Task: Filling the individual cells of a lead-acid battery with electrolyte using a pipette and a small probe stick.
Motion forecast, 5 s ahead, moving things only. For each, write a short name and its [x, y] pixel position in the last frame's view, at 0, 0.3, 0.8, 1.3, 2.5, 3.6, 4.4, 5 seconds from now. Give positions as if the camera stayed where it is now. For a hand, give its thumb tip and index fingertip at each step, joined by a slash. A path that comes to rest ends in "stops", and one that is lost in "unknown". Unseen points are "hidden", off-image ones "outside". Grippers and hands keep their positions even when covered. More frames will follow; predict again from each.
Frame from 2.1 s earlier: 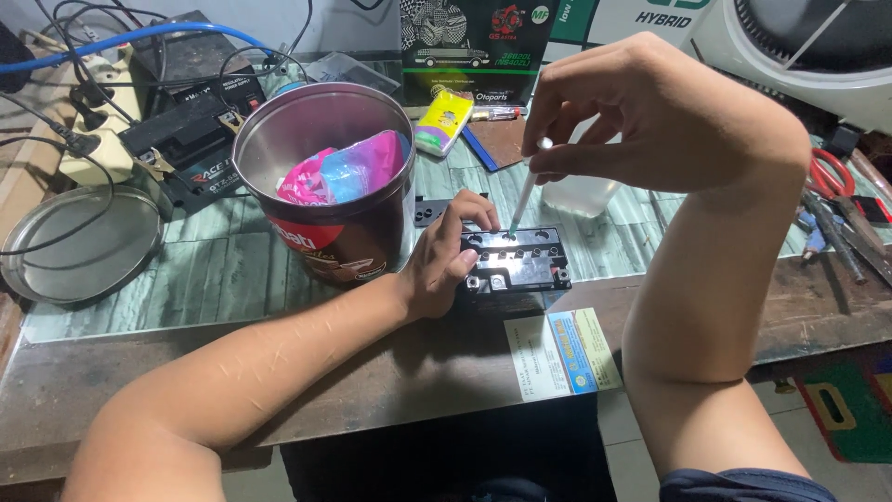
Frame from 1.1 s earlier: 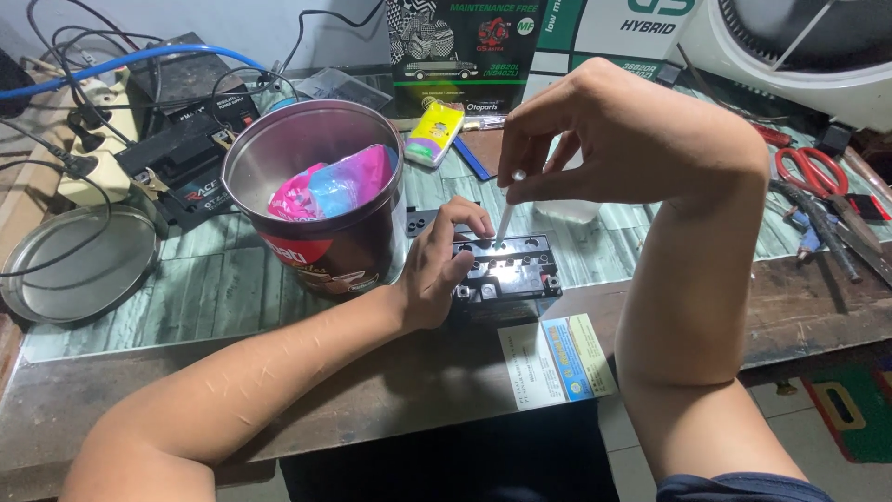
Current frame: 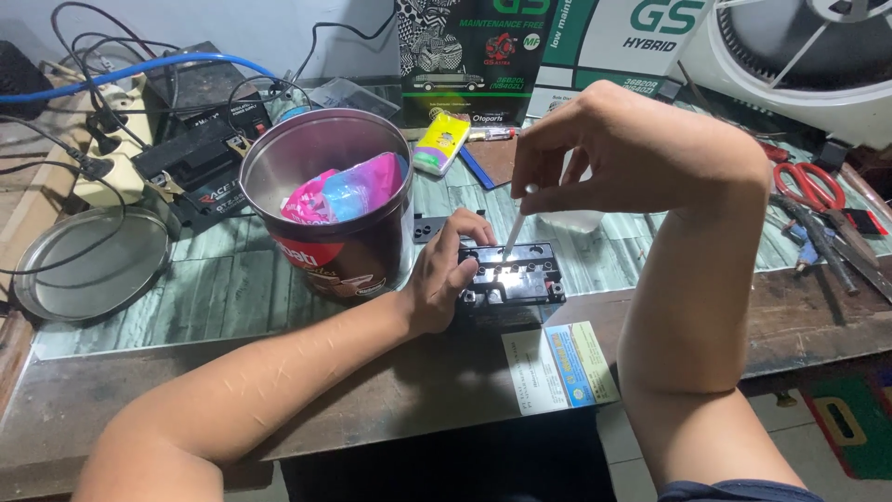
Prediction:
left hand: [470, 262]/[482, 243] [468, 260]/[482, 245] [472, 262]/[487, 245] [491, 220]/[518, 206] [504, 178]/[539, 166] [504, 182]/[542, 165] [509, 188]/[542, 178] [511, 189]/[531, 201]
right hand: [522, 210]/[530, 203] [510, 219]/[522, 210] [510, 222]/[521, 219] [508, 209]/[534, 207] [515, 202]/[532, 186] [527, 191]/[536, 183] [520, 180]/[536, 174] [524, 163]/[538, 158]

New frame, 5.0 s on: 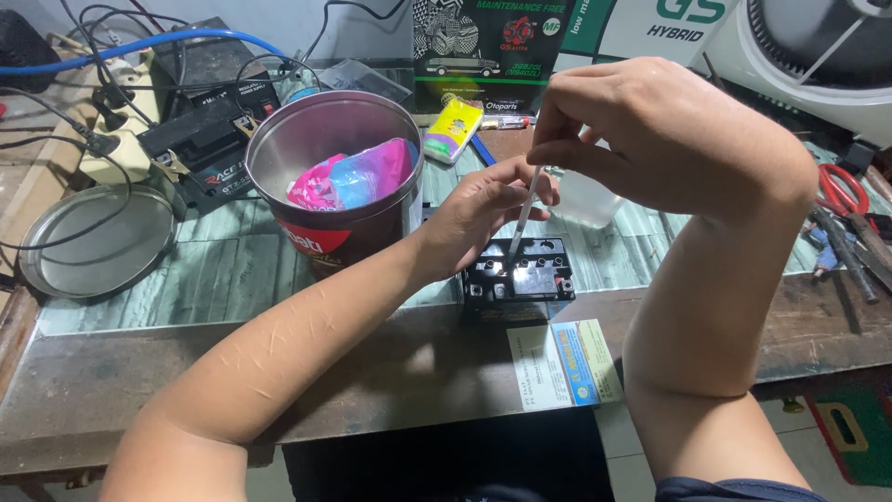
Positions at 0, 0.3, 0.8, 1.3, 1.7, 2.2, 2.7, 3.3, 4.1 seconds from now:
left hand: [527, 181]/[546, 194] [530, 183]/[544, 194] [529, 185]/[541, 196] [529, 185]/[536, 197] [528, 187]/[537, 197] [508, 165]/[554, 205] [509, 163]/[555, 218] [503, 162]/[558, 190] [485, 155]/[549, 155]
right hand: [543, 154]/[558, 149] [537, 150]/[566, 132] [541, 131]/[569, 120] [540, 120]/[573, 108] [543, 115]/[575, 104] [554, 130]/[572, 111] [563, 143]/[583, 109] [535, 221]/[545, 194] [533, 219]/[517, 210]

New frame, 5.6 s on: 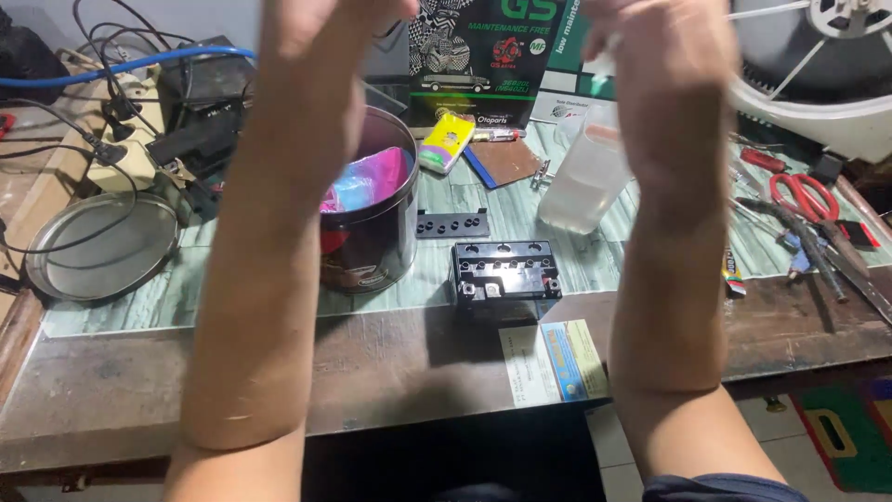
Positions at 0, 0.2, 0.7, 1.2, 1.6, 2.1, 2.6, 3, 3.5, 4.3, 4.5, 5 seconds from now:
thin clear syringe with white plunger: hidden [427, 48] [441, 67] [279, 47] [254, 41] [243, 32] [265, 30] outside [303, 71] [294, 71] [298, 78] [330, 66]
left hand: outside/[400, 4] [502, 64]/outside [471, 44]/[482, 26] outside outside/[190, 6] outside/[187, 2] outside/[221, 0] outside outside/[256, 34] outside/[253, 21] outside/[257, 17] outside/[286, 20]
right hand: [635, 15]/[606, 48] [438, 114]/[402, 63] [411, 86]/[457, 77] [532, 118]/[527, 84] [579, 160]/[549, 169] [539, 161]/[526, 190] [520, 182]/[517, 198] [513, 190]/[531, 200] [508, 194]/[530, 204] [515, 187]/[520, 202] [514, 184]/[518, 203] [511, 190]/[525, 197]

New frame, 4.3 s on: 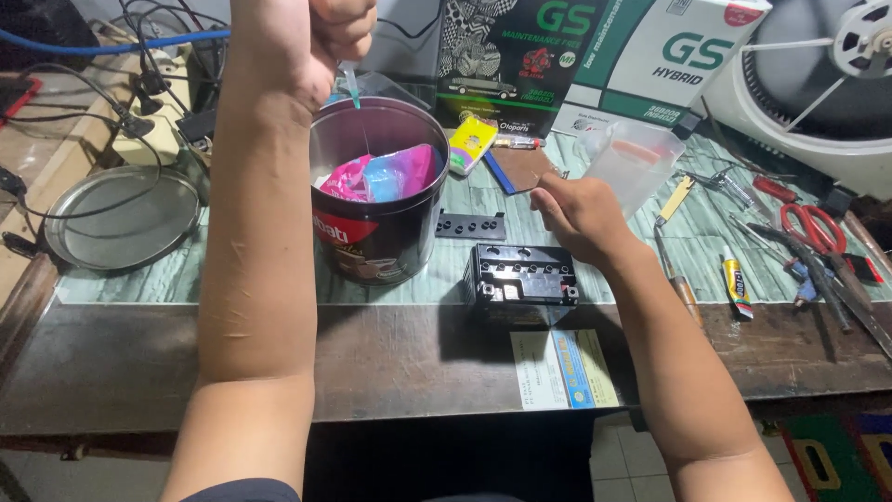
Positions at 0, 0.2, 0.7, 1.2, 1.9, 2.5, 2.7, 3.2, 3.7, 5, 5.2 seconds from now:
thin clear syringe with white plunger: [343, 59] [344, 66] [387, 55] [581, 188] [622, 219] [602, 226] [604, 225] [600, 223] [594, 216] [563, 222] [563, 221]
left hand: outside/[309, 5] outside/[312, 2] outside/[350, 6] [635, 135]/[634, 147] [682, 213]/[650, 203] [665, 214]/[640, 195] [661, 210]/[644, 192] [653, 202]/[633, 185] [632, 198]/[616, 183] [578, 193]/[575, 194] [567, 191]/[577, 200]
right hand: [537, 193]/[539, 208] [537, 190]/[537, 209] [532, 195]/[544, 204] [560, 221]/[555, 217] [595, 228]/[572, 233] [601, 229]/[578, 236] [600, 228]/[582, 242] [597, 227]/[573, 238] [584, 226]/[564, 235] [589, 210]/[578, 202] [575, 211]/[580, 205]

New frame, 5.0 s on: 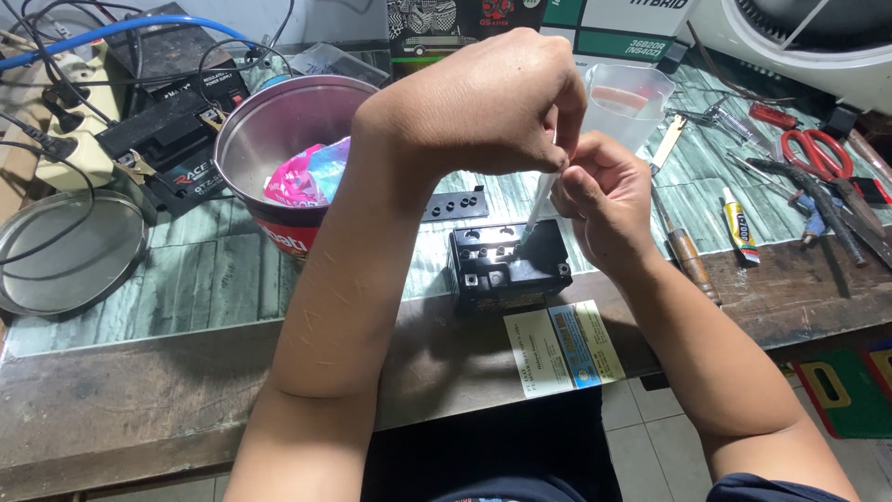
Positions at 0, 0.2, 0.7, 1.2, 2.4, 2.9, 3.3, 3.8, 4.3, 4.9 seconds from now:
left hand: [555, 157]/[553, 159] [543, 157]/[555, 166] [552, 149]/[551, 160] [558, 163]/[571, 158] [537, 188]/[546, 176] [530, 177]/[548, 175] [531, 180]/[555, 165] [543, 187]/[554, 165] [535, 176]/[554, 154] [556, 169]/[562, 150]
right hand: [571, 175]/[559, 166] [556, 177]/[561, 169] [564, 175]/[555, 168] [571, 180]/[567, 170] [558, 192]/[555, 192] [557, 192]/[552, 188] [557, 193]/[554, 186] [556, 192]/[550, 185] [553, 197]/[549, 187] [561, 196]/[557, 187]

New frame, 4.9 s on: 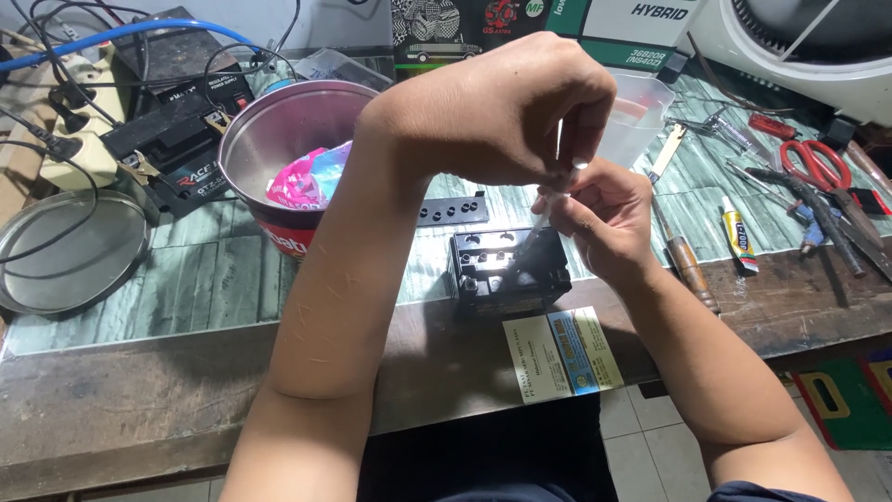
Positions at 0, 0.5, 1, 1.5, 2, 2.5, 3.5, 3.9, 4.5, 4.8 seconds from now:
left hand: [557, 177]/[562, 158] [564, 159]/[566, 148] [557, 154]/[567, 145] [558, 146]/[573, 138] [563, 147]/[584, 136] [581, 127]/[592, 118] [599, 130]/[614, 125] [566, 209]/[579, 198] [553, 199]/[579, 184] [666, 127]/[618, 163]
right hand: [562, 204]/[558, 194] [569, 199]/[562, 191] [561, 199]/[564, 193] [561, 198]/[565, 194] [561, 199]/[564, 194] [557, 200]/[558, 194] [558, 204]/[539, 200] [629, 158]/[557, 179] [554, 158]/[513, 183] [557, 153]/[499, 190]

